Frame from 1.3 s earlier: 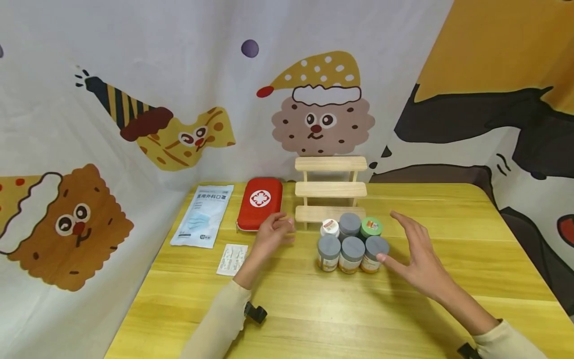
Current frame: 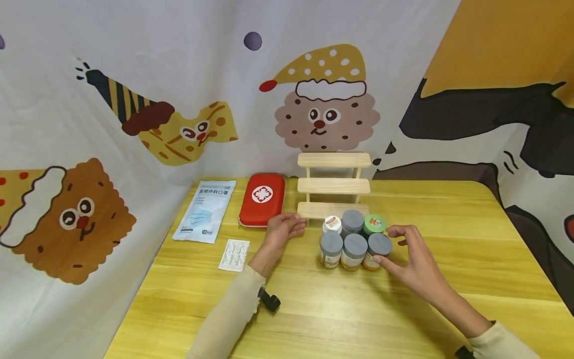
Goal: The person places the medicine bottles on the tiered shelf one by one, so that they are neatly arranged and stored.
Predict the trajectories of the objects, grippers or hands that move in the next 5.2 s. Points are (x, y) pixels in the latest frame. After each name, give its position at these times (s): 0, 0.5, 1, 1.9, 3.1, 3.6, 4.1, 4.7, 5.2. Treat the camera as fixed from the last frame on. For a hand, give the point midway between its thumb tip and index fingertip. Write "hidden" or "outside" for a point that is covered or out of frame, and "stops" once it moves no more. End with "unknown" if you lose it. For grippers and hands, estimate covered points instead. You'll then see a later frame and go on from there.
gray-capped medicine bottle: (378, 251) (377, 252) (379, 252) (391, 250) (366, 200) (347, 184) (330, 167) (322, 149) (317, 144)
right hand: (384, 246) (384, 247) (385, 248) (400, 243) (374, 192) (353, 174) (333, 159) (325, 140) (320, 134)

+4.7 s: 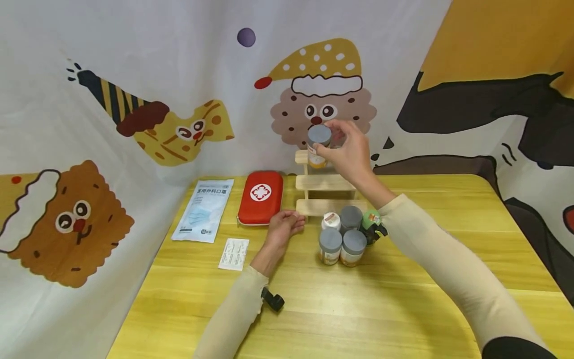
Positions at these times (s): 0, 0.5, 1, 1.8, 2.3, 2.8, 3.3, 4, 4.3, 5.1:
right hand: (322, 136) (317, 130) (315, 127) (316, 126) (328, 143) (338, 171) (353, 201) (360, 228) (358, 234) (357, 241)

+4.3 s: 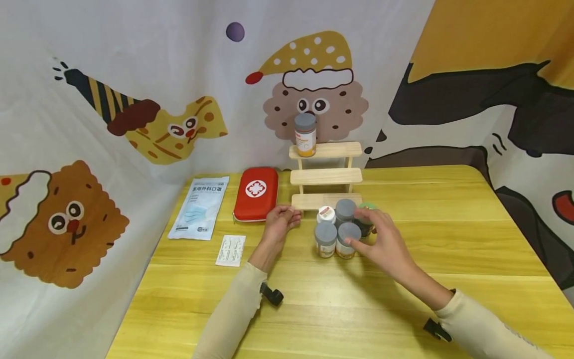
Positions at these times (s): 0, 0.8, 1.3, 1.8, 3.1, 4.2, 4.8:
gray-capped medicine bottle: (348, 240) (348, 240) (352, 230) (359, 213) (348, 154) (335, 135) (331, 133)
right hand: (352, 227) (351, 234) (357, 223) (363, 207) (355, 149) (341, 130) (334, 121)

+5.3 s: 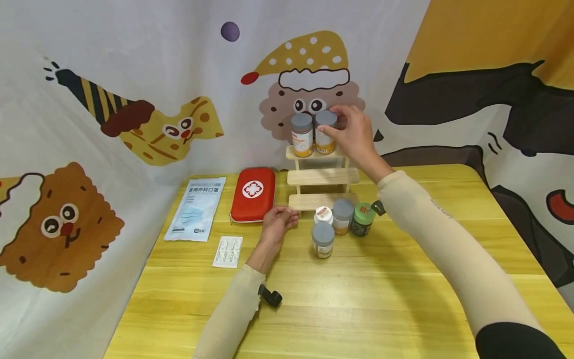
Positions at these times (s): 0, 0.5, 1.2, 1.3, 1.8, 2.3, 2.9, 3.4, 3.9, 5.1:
right hand: (327, 118) (326, 117) (325, 119) (326, 120) (332, 130) (343, 158) (343, 198) (332, 228) (326, 235) (328, 242)

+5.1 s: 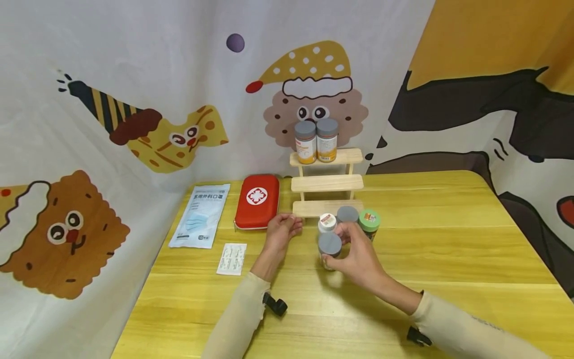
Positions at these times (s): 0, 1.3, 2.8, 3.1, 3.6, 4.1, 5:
gray-capped medicine bottle: (329, 250) (339, 206) (353, 141) (353, 140) (351, 138) stops
right hand: (332, 248) (345, 200) (360, 133) (359, 132) (356, 124) (355, 125) (366, 136)

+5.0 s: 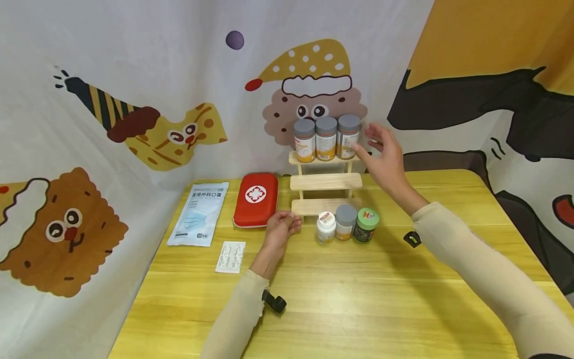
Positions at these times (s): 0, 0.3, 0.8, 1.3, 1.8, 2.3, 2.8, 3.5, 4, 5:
green-capped dark bottle: (365, 224) (365, 224) (365, 224) (365, 224) (365, 224) (365, 226) (365, 226) (374, 216) (372, 201) (327, 171)
right hand: (365, 135) (368, 147) (380, 173) (378, 201) (372, 216) (370, 220) (370, 220) (381, 207) (377, 193) (331, 164)

